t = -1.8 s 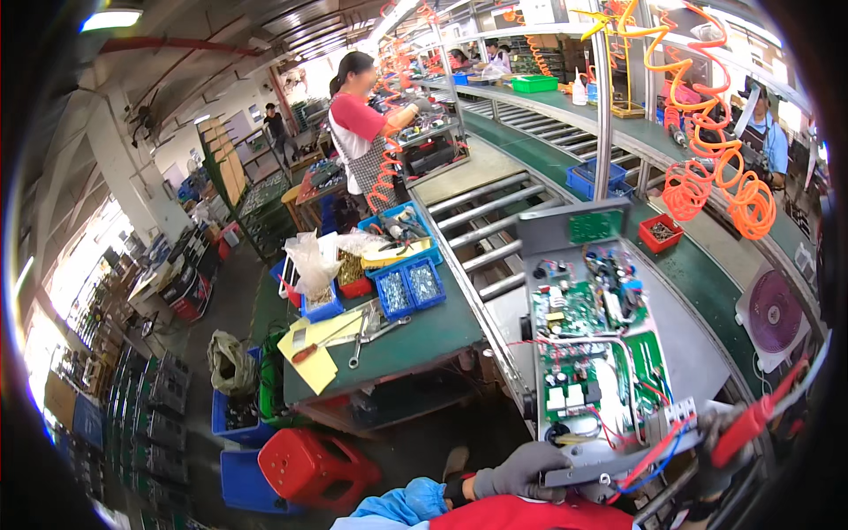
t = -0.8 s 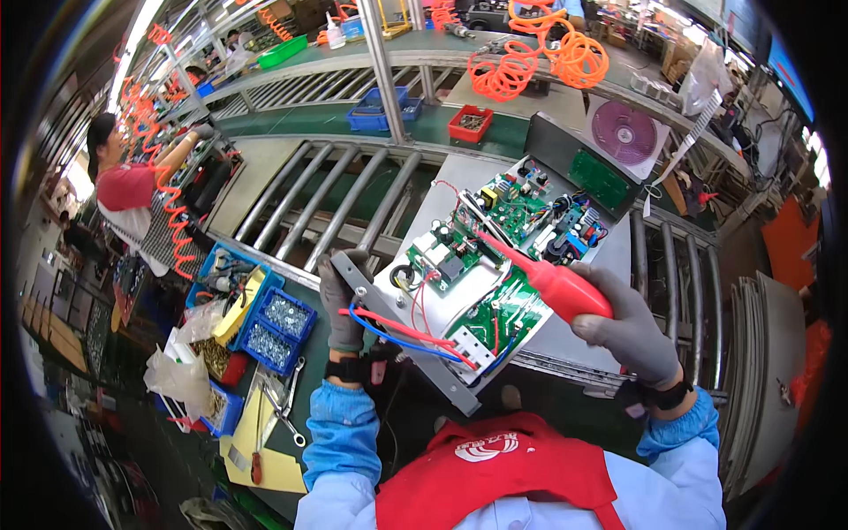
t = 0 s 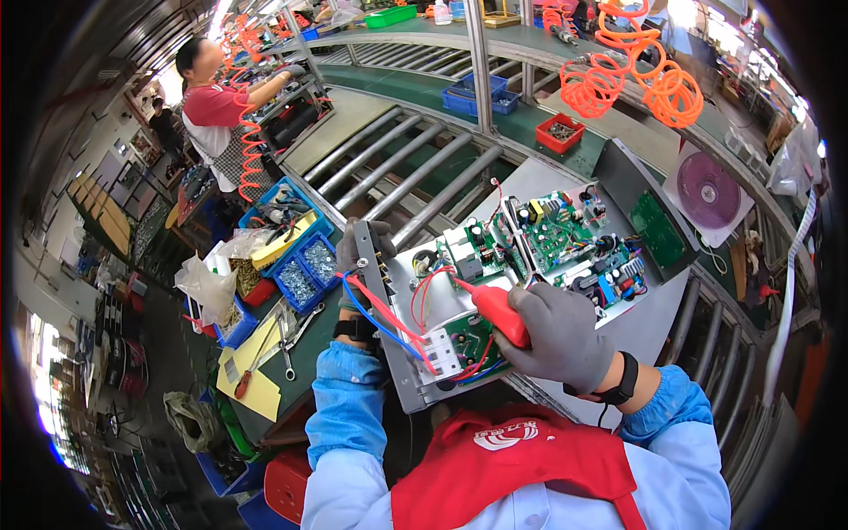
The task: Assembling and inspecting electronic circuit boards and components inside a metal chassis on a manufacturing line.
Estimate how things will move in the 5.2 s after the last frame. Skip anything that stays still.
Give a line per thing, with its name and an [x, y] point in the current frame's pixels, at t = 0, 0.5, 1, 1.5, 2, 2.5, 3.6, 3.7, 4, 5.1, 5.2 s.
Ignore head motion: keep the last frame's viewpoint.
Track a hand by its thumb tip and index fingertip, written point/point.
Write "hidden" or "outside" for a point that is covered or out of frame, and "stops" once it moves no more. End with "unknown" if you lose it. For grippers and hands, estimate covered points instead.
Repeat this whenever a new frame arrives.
red squeeze glue bottle: [500, 311] [481, 320] [479, 319] [476, 326] [472, 317] [479, 322] [515, 387] [515, 388] [515, 387] [520, 382] [521, 381]
metal chassis with circuit boards: [506, 272] [500, 274] [512, 272] [515, 275] [518, 272] [517, 271] [520, 288] stops
left hand: [346, 223]/[384, 232] [359, 222]/[394, 229] [370, 220]/[404, 231] [364, 223]/[401, 230] [391, 244]/[382, 225] [366, 230]/[399, 236] stops
right hand: [503, 333]/[512, 302] [486, 341]/[493, 311] [479, 336]/[494, 317] [474, 339]/[490, 320] [471, 332]/[484, 309] [477, 342]/[491, 316] [507, 408]/[535, 387] [506, 407]/[534, 386] [505, 407]/[533, 387] [509, 403]/[538, 380] [511, 401]/[538, 377]

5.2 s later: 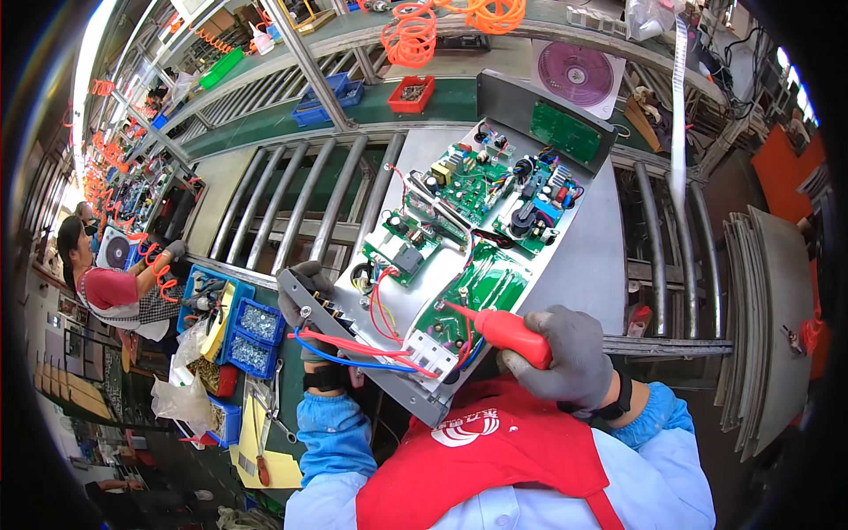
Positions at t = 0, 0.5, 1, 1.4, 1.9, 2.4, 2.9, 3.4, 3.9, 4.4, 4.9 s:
red squeeze glue bottle: [511, 335] [506, 340] [641, 302] [594, 312] [529, 330] [528, 353] [524, 341] [523, 336] [523, 334] [549, 338] [565, 320]
metal chassis with circuit boards: [457, 252] [460, 249] [465, 238] [452, 219] stops
left hand: [284, 279]/[316, 267] [283, 280]/[316, 265] [275, 261]/[306, 276] [305, 179]/[328, 194] [410, 372]/[409, 368] [530, 366]/[531, 354] [519, 351]/[528, 345] [514, 344]/[523, 337] [516, 340]/[525, 333] [545, 338]/[549, 333] [566, 319]/[568, 318]
right hand: [513, 358]/[526, 324] [505, 361]/[520, 328] [666, 302]/[647, 304] [628, 312]/[604, 311] [560, 324]/[534, 328] [541, 364]/[527, 352] [534, 344]/[516, 344] [532, 337]/[517, 339] [532, 336]/[519, 335] [555, 346]/[538, 338] [574, 323]/[556, 321]

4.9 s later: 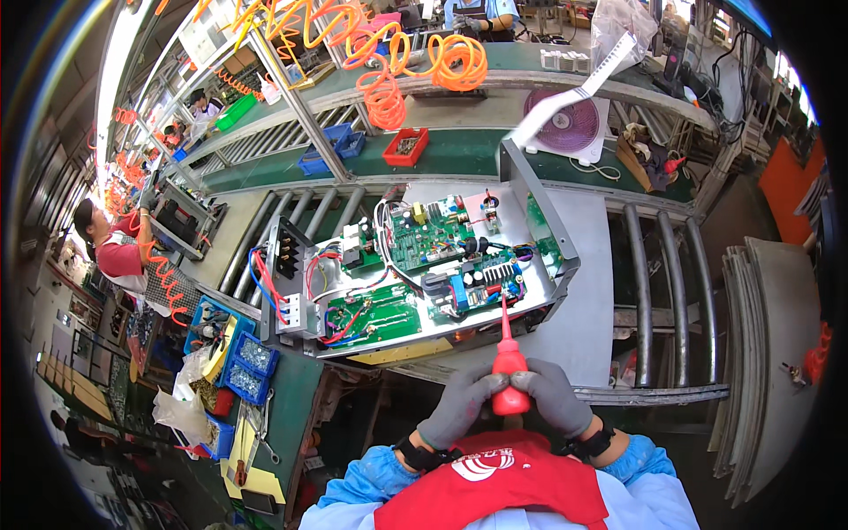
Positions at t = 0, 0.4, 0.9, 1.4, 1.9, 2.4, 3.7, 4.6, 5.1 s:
red squeeze glue bottle: [509, 375] [513, 378] [515, 376] [524, 375] [505, 340] [494, 241] [366, 207] stops
left hand: [503, 375]/[512, 373] [506, 376]/[515, 376] [508, 375]/[518, 375] [518, 379]/[529, 371] [494, 361]/[502, 351] [276, 347]/[269, 332] [277, 320]/[272, 313] stops
right hand: [519, 379]/[505, 375] [520, 379]/[510, 379] [524, 376]/[512, 379] [532, 383]/[520, 372] [515, 366]/[509, 331] [524, 263]/[516, 207] [370, 216]/[366, 195] [374, 211]/[375, 192] [376, 213]/[373, 195]

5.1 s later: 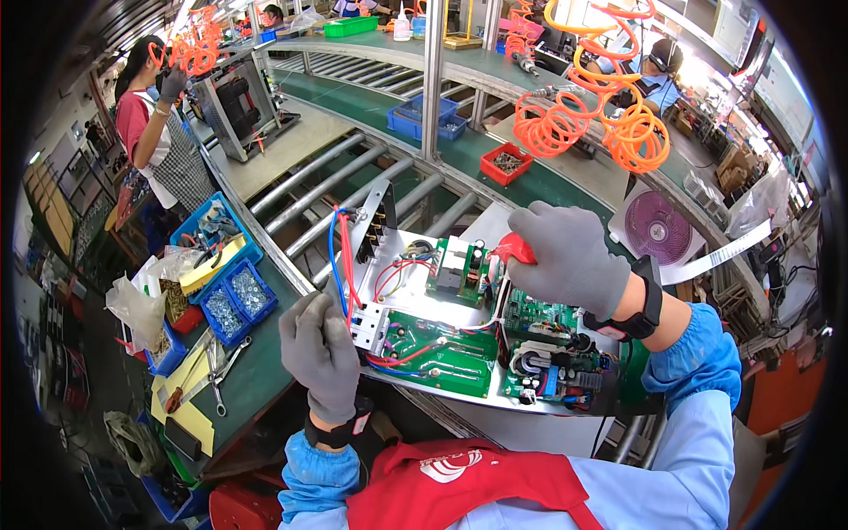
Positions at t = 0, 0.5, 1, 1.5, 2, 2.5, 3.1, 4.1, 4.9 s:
red squeeze glue bottle: [514, 249] [529, 268] [515, 288] [508, 305] [527, 313] [544, 258] [523, 233] [513, 239] [616, 279]
left hand: [327, 317]/[324, 299] [328, 314]/[322, 299] [327, 316]/[324, 299] [333, 316]/[326, 298] [330, 316]/[325, 297] [324, 324]/[320, 304] [318, 326]/[311, 307] [314, 328]/[309, 309] [313, 318]/[311, 300]
right hand: [517, 258]/[524, 236] [532, 279]/[539, 250] [519, 297]/[530, 273] [512, 312]/[514, 290] [533, 329]/[535, 299] [548, 273]/[551, 236] [529, 243]/[535, 222] [518, 250]/[528, 229] [616, 299]/[631, 260]

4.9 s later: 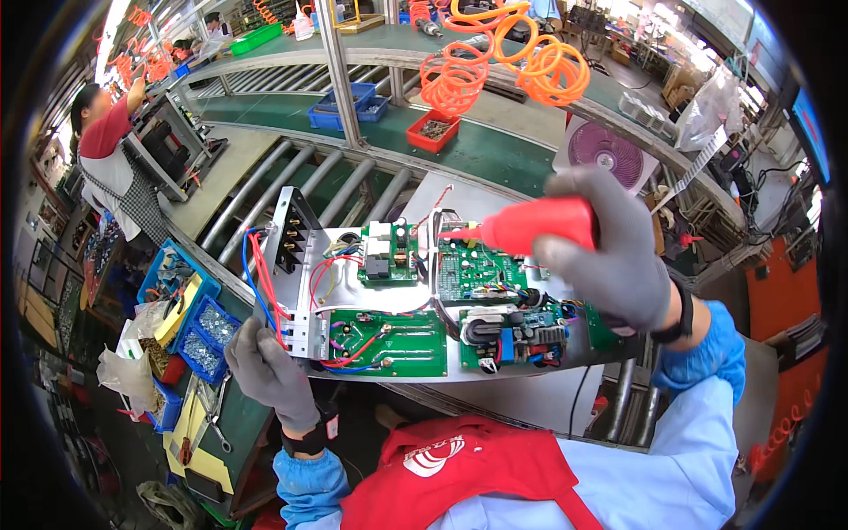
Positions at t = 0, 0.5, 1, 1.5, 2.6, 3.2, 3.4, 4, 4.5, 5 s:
red squeeze glue bottle: [537, 227] [513, 171] [516, 362] [505, 349] [525, 345] [534, 347] [529, 346] [536, 345] [540, 346] [591, 333]
left hand: [259, 337]/[253, 320] [265, 330]/[258, 311] [284, 342]/[273, 319] [289, 341]/[276, 319] [279, 340]/[270, 318] [278, 338]/[269, 322] [279, 338]/[269, 322] [278, 337]/[268, 319] stops
right hand: [541, 249]/[550, 203] [526, 194]/[551, 151] [514, 373]/[546, 359] [500, 357]/[531, 347] [518, 353]/[546, 340] [526, 353]/[555, 342] [521, 354]/[550, 343] [530, 353]/[557, 342] [532, 353]/[562, 341] [587, 343]/[617, 333]

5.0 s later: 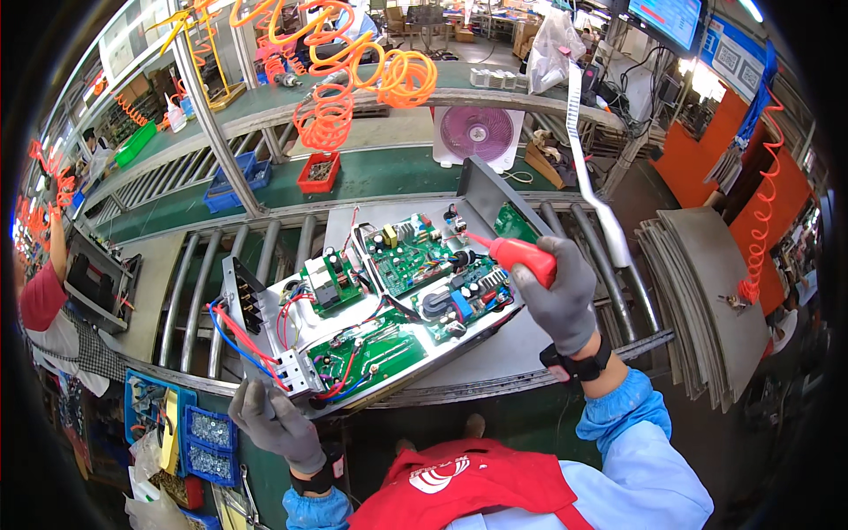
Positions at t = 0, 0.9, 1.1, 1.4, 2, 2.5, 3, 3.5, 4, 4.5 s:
red squeeze glue bottle: [521, 258] [500, 249] [502, 247] [509, 245] [495, 241] [497, 240] [501, 216] [479, 201] [472, 196] [525, 242]
left hand: [271, 398]/[254, 382] [273, 400]/[255, 386] [273, 400]/[255, 386] [274, 400]/[255, 387] [274, 400]/[255, 386] [273, 400]/[254, 387] [276, 400]/[255, 387] [278, 403]/[259, 390] [277, 404]/[259, 392] [311, 431]/[299, 416]
right hand: [523, 268]/[541, 247] [501, 252]/[512, 240] [502, 250]/[513, 238] [509, 250]/[524, 231] [495, 244]/[509, 223] [497, 243]/[511, 224] [504, 217]/[517, 201] [479, 193]/[491, 178] [472, 187]/[482, 174] [552, 227]/[537, 226]

